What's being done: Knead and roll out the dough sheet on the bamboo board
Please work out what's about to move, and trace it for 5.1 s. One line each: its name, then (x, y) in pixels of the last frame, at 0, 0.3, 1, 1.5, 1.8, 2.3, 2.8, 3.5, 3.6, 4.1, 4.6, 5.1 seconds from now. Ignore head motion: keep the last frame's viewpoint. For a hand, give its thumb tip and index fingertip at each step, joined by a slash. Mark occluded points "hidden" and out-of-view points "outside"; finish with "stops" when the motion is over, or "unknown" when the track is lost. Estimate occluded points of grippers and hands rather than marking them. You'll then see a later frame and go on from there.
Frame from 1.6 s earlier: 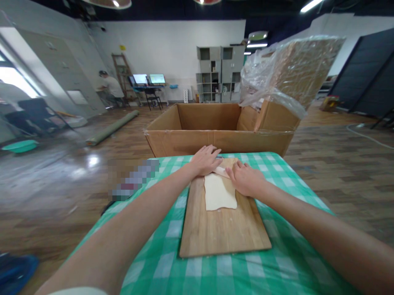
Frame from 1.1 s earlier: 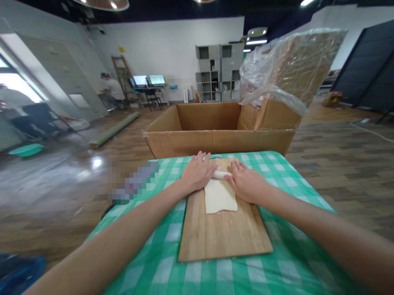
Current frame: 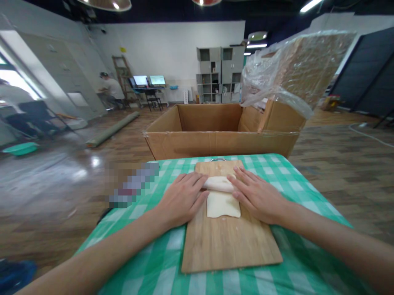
pale wooden rolling pin: (219, 187) (220, 181) (219, 176) (223, 179) (225, 180) (213, 183) (215, 184) (231, 182) (230, 181) (228, 177) stops
left hand: (209, 192)/(211, 182) (212, 191)/(208, 174) (213, 183)/(207, 169) (216, 187)/(211, 169) (216, 184)/(211, 170) (240, 234)/(242, 204) (247, 245)/(243, 203) (245, 233)/(237, 208) (244, 232)/(237, 208) (245, 234)/(237, 207) (233, 217)/(236, 209) (231, 220)/(237, 208)
right hand: (234, 193)/(228, 177) (231, 170)/(228, 164) (227, 161)/(223, 160) (239, 184)/(235, 168) (240, 189)/(237, 176) (223, 170)/(220, 163) (223, 181)/(224, 179) (232, 181)/(241, 182) (230, 180)/(241, 181) (226, 174)/(238, 181) (227, 178)/(238, 180) (223, 173)/(232, 179)

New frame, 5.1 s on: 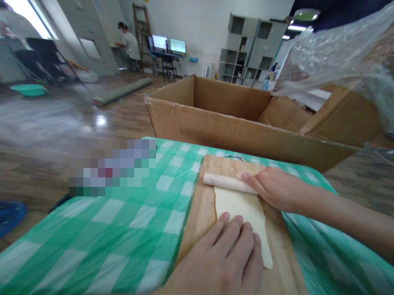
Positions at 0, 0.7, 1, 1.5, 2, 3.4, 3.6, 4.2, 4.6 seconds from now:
pale wooden rolling pin: (243, 186) (249, 186) (244, 178) (249, 195) (251, 202) (247, 211) (246, 205) (241, 201) (236, 189)
left hand: (247, 264)/(257, 243) outside/(257, 242) outside/(257, 242) outside/(257, 242) outside/(258, 241) outside/(260, 254) outside/(261, 251) outside/(263, 257) outside/(262, 255)
right hand: (243, 180)/(249, 187) (249, 175)/(260, 191) (247, 168)/(258, 183) (254, 184)/(259, 196) (255, 195)/(263, 201) (244, 209)/(225, 188) (226, 210)/(208, 189) (217, 210)/(198, 188) (213, 181)/(205, 166)

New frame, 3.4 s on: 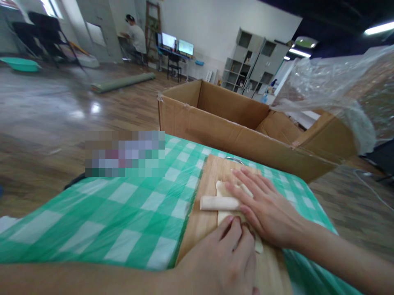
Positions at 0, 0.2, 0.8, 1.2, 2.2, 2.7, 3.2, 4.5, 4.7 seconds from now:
pale wooden rolling pin: (243, 205) (243, 199) (240, 195) (235, 187) (230, 177) (262, 199) (257, 191) (252, 190) (252, 185)
right hand: (241, 203)/(226, 184) (226, 203)/(211, 184) (219, 201)/(203, 182) (216, 177)/(209, 164) (226, 182)/(221, 169) (258, 202)/(256, 197) (254, 193)/(245, 180) (246, 189)/(241, 180) (247, 189)/(242, 179)

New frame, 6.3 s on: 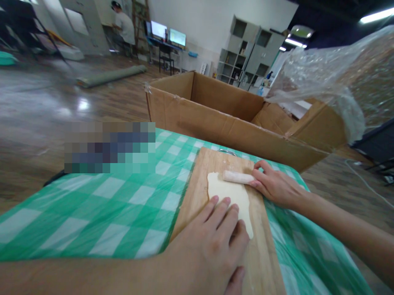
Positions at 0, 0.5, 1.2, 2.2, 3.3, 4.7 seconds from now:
pale wooden rolling pin: (256, 181) (259, 179) (262, 181) (263, 183) (262, 181) (245, 180)
right hand: (250, 183)/(252, 181) (254, 182)/(257, 182) (256, 180)/(258, 185) (258, 181)/(263, 189) (256, 181)/(260, 187) (240, 180)/(248, 185)

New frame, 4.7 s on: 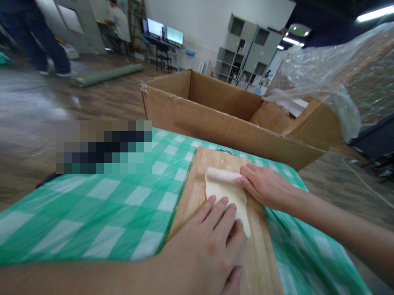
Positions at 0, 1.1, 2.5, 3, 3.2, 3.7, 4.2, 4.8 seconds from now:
pale wooden rolling pin: (243, 179) (230, 184) (226, 166) (225, 172) (224, 166) (232, 186) (231, 168) (265, 165)
left hand: (243, 269)/(243, 229) (245, 267)/(243, 228) (242, 270)/(241, 229) (243, 272)/(242, 230) (242, 273)/(242, 229) (243, 269)/(242, 227) (240, 268)/(241, 227) (238, 266)/(241, 215)
right hand: (238, 180)/(246, 184) (220, 187)/(230, 184) (217, 156)/(210, 149) (216, 163)/(209, 153) (217, 156)/(212, 150) (234, 195)/(222, 174) (228, 166)/(224, 155) (261, 170)/(263, 174)

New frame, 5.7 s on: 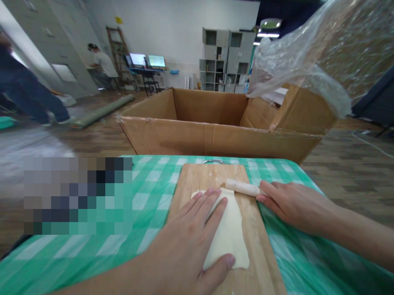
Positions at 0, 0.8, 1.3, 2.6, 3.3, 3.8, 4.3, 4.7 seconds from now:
pale wooden rolling pin: (262, 193) (258, 197) (265, 198) (231, 186) (244, 230) (251, 183) (234, 189) (238, 194)
left hand: (230, 259)/(230, 205) (235, 266)/(228, 208) (219, 241)/(226, 206) (237, 275)/(238, 217) (227, 255)/(232, 202) (227, 256)/(239, 215) (220, 252)/(244, 235) (225, 256)/(241, 237)
right hand: (260, 199)/(267, 201) (255, 205)/(263, 206) (263, 206)/(269, 209) (239, 192)/(238, 196) (256, 218)/(230, 199) (248, 195)/(246, 189) (234, 194)/(223, 182) (246, 201)/(225, 189)

